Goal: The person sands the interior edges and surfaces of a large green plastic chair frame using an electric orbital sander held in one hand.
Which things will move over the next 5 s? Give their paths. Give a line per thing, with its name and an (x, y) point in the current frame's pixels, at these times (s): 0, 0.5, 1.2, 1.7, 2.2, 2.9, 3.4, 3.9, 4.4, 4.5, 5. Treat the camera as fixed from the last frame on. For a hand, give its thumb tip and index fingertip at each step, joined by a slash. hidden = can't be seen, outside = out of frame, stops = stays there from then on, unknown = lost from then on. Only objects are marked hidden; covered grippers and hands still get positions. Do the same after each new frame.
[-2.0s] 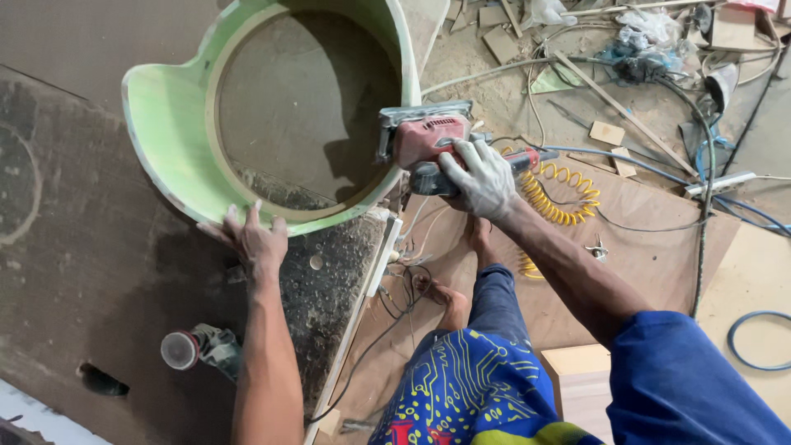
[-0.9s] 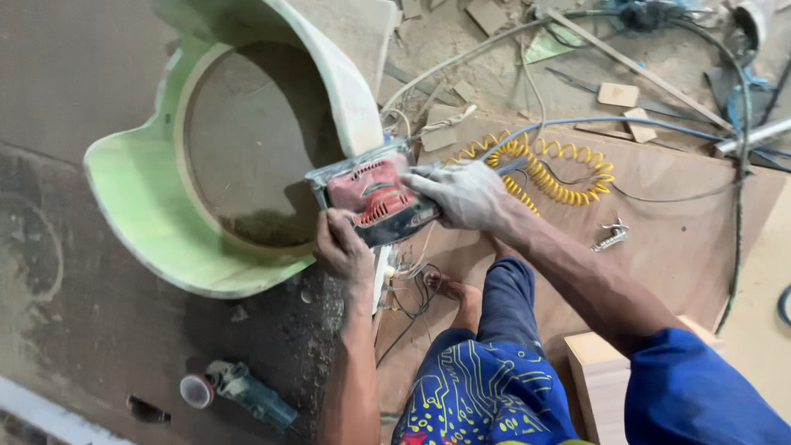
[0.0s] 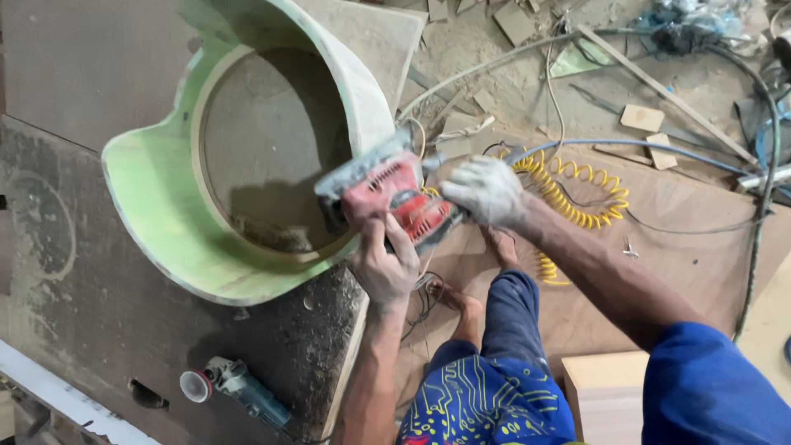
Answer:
red and black electric orbital sander: (389, 195) (392, 178) (405, 198) (406, 203) (404, 225) (397, 226) (384, 221) (375, 210) (365, 225) (364, 217) (370, 215)
left hand: (386, 217)/(393, 232) (408, 188)/(413, 200) (410, 204)/(418, 215) (417, 215)/(420, 224) (378, 231)/(387, 243) (369, 226)/(377, 244) (352, 214)/(360, 233) (342, 223)/(352, 244) (331, 211)/(345, 233) (332, 215)/(345, 237) (332, 204)/(346, 227)
right hand: (450, 216)/(450, 195) (456, 194)/(447, 171) (453, 199)/(448, 186) (457, 206)/(453, 190) (445, 237)/(446, 219) (452, 253)/(450, 231) (425, 261)/(425, 237) (426, 263)/(425, 238) (383, 277)/(366, 226) (381, 273)/(364, 227) (380, 269)/(371, 222)

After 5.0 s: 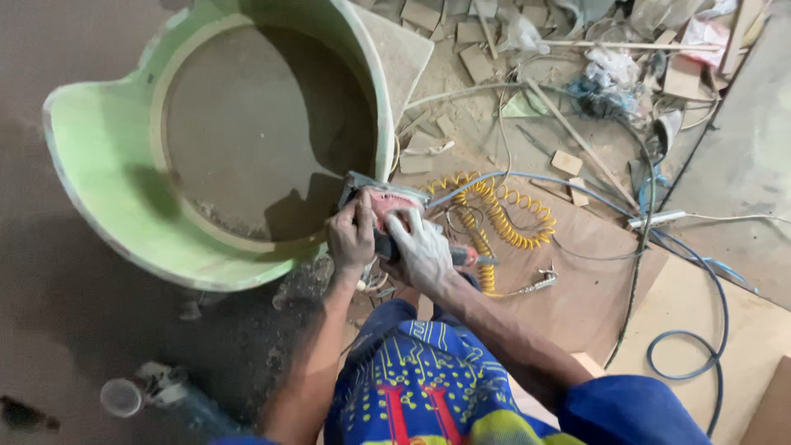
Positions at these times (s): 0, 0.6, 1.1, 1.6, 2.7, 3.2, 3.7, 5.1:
red and black electric orbital sander: (389, 215) (387, 218) (390, 210) (397, 201) (385, 206) stops
left hand: (363, 199)/(369, 224) (364, 194)/(370, 221) (346, 193)/(361, 219) (346, 182)/(365, 210) (333, 186)/(356, 213) (338, 181)/(357, 208) (341, 183)/(360, 209) (336, 175)/(367, 191)
right hand: (385, 268)/(386, 222) (388, 266)/(386, 221) (387, 259)/(380, 217) (386, 250)/(386, 206) (386, 256)/(374, 211) (389, 253)/(379, 206) (383, 253)/(380, 206) (384, 255)/(371, 203)

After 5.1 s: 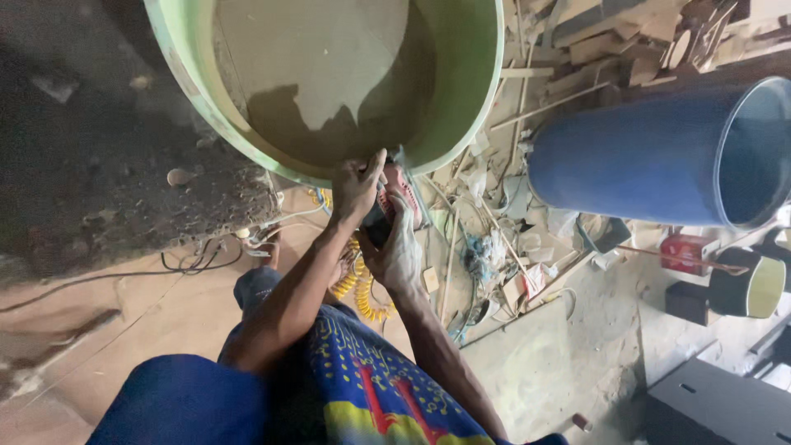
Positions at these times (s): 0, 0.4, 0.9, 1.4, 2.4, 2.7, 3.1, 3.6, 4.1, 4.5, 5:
red and black electric orbital sander: (393, 198) (392, 193) (397, 193) (408, 191) (418, 187) (417, 186) (419, 179) (415, 184) (416, 181) (421, 176) (443, 172)
left hand: (384, 148)/(385, 179) (385, 144)/(385, 174) (390, 140)/(390, 174) (396, 138)/(401, 172) (400, 140)/(406, 171) (402, 139)/(407, 170) (399, 132)/(407, 166) (401, 134)/(405, 170) (399, 133)/(405, 167) (405, 134)/(411, 169) (425, 125)/(431, 159)
right hand: (356, 232)/(390, 191) (355, 224)/(392, 186) (357, 223)/(394, 187) (368, 224)/(404, 186) (373, 226)/(409, 188) (375, 227)/(411, 189) (377, 221)/(412, 181) (377, 217)/(411, 181) (374, 220)/(409, 183) (381, 220)/(415, 183) (401, 213)/(438, 175)

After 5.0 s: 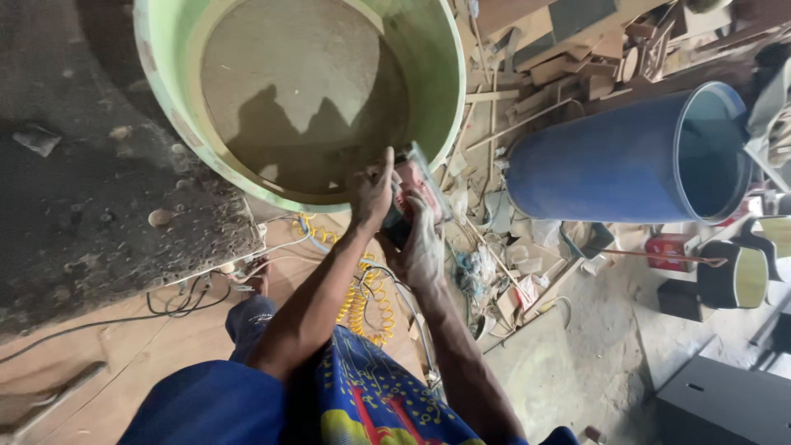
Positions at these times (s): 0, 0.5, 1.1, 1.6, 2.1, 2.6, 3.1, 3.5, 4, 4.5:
red and black electric orbital sander: (410, 194) (408, 221) (391, 206) (378, 206) (359, 219) (379, 196) (357, 209) (362, 215) (364, 219) (353, 213)
left hand: (390, 153)/(399, 184) (376, 170)/(387, 202) (385, 160)/(394, 189) (272, 131)/(245, 126) (250, 119)/(243, 130) (249, 118)/(242, 129) (245, 114)/(239, 127) (235, 117)/(233, 123) (236, 115)/(235, 121) (244, 120)/(242, 129)
right hand: (374, 235)/(405, 197) (372, 256)/(399, 220) (358, 244)/(387, 203) (363, 237)/(376, 199) (337, 247)/(363, 220) (350, 234)/(371, 205) (333, 240)/(361, 212) (358, 231)/(390, 216) (361, 230)/(391, 212) (348, 216)/(378, 218)

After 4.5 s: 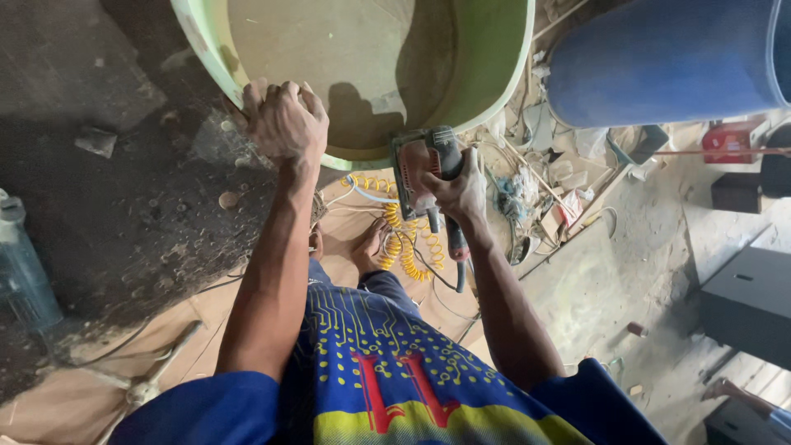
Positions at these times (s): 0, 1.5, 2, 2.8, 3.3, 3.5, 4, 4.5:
red and black electric orbital sander: (428, 171) (456, 163) (455, 168) (454, 162) (449, 152) (443, 151) (440, 120) (445, 142)
left hand: (303, 89)/(302, 98) (286, 94)/(282, 100) (279, 97)/(278, 102) (300, 93)/(297, 98) (304, 97)/(304, 97) (299, 99)/(300, 97) stops
right hand: (425, 175)/(453, 171) (424, 201)/(451, 161) (437, 190)/(463, 163) (438, 199)/(463, 165) (435, 185)/(463, 155) (434, 174)/(462, 151) (425, 157)/(453, 132) (419, 182)/(444, 140)

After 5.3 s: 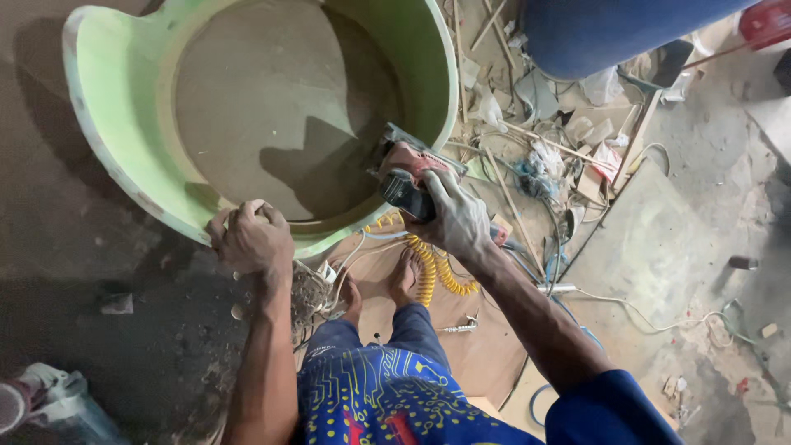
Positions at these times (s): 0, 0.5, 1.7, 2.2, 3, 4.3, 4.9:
red and black electric orbital sander: (413, 177) (417, 185) (422, 175) (418, 180) (414, 160) (424, 186) (401, 202)
left hand: (263, 210)/(265, 206) (266, 211)/(266, 208) (266, 207)/(266, 203) (266, 206)/(261, 200) (277, 202)/(266, 196) (262, 197)/(263, 200) (267, 192)/(266, 195)
right hand: (404, 229)/(419, 180) (411, 230)/(426, 182) (419, 219)/(438, 181) (411, 220)/(428, 179) (414, 205)/(436, 168) (432, 220)/(444, 183) (400, 215)/(422, 188)

